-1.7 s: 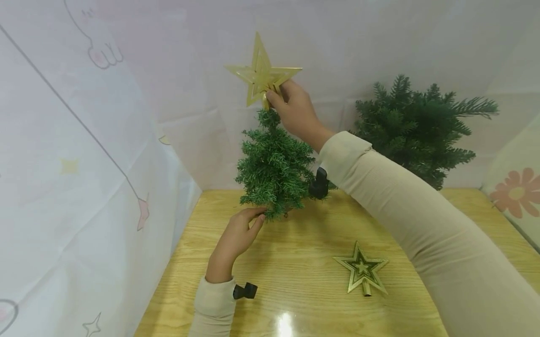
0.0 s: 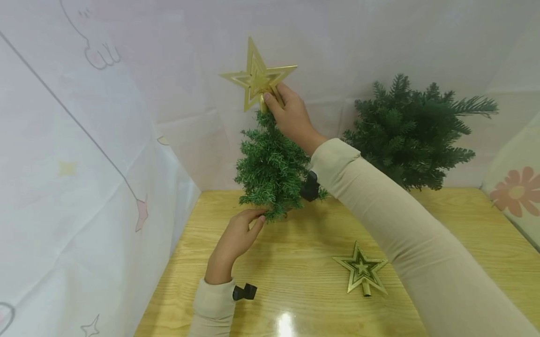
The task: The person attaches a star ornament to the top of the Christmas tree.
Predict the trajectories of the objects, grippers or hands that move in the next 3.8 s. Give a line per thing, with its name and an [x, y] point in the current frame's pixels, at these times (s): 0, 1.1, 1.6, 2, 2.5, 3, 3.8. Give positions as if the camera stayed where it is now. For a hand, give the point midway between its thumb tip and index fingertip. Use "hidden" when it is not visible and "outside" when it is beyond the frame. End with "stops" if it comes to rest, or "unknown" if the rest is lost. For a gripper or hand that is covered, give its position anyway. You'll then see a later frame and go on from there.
right hand: [256, 93] [258, 98] [257, 97] [254, 98] [254, 102] [255, 101] [267, 88]

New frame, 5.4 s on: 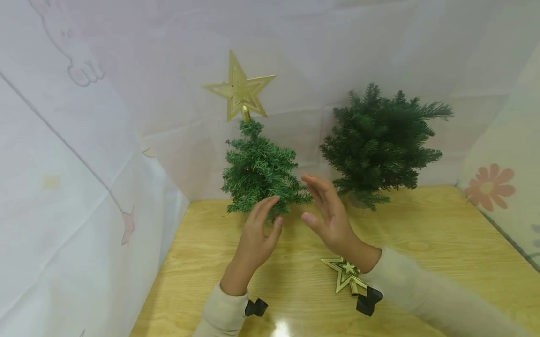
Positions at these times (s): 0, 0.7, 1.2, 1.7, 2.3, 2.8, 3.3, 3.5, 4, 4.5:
left hand: [274, 208] [290, 217] [297, 222] [304, 227] [316, 227] [325, 220] [326, 211] [326, 208] [322, 202] [317, 200]
right hand: [298, 194] [319, 209] [328, 218] [333, 230] [340, 242] [349, 247] stops

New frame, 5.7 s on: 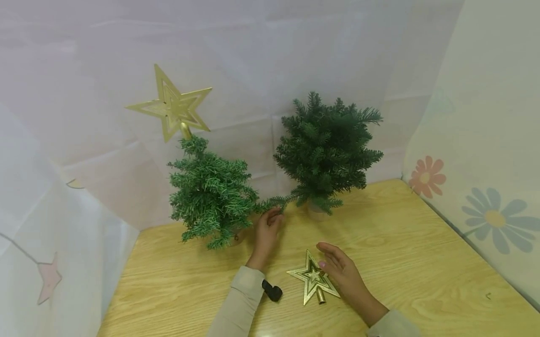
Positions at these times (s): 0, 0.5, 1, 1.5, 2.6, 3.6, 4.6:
gold star tree topper: [313, 276] [313, 276] [313, 276] [313, 276] [316, 271] [321, 265] [319, 261]
right hand: [314, 255] [313, 255] [317, 259] [314, 271] [314, 269] [323, 255] [324, 258]

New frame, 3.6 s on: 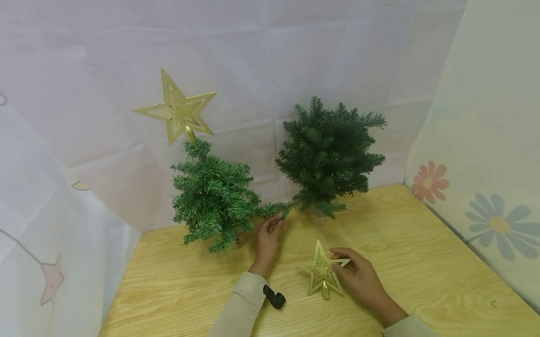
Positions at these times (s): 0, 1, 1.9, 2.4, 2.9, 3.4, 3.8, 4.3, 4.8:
right hand: [325, 259] [326, 262] [323, 263] [321, 264] [319, 269] [318, 269] [318, 270] stops

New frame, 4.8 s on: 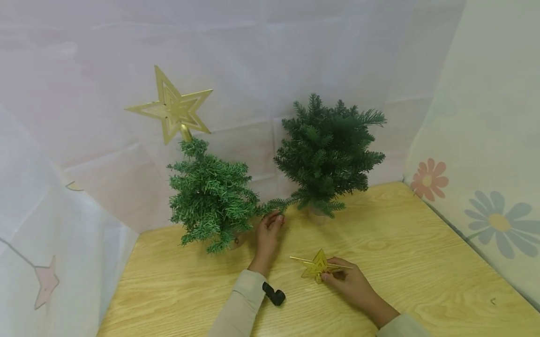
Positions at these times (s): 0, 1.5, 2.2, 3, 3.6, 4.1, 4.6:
gold star tree topper: [319, 266] [320, 264] [319, 263] [320, 262] [322, 247] [319, 222] [327, 196]
right hand: [313, 270] [313, 273] [313, 271] [313, 271] [314, 254] [316, 234] [326, 213]

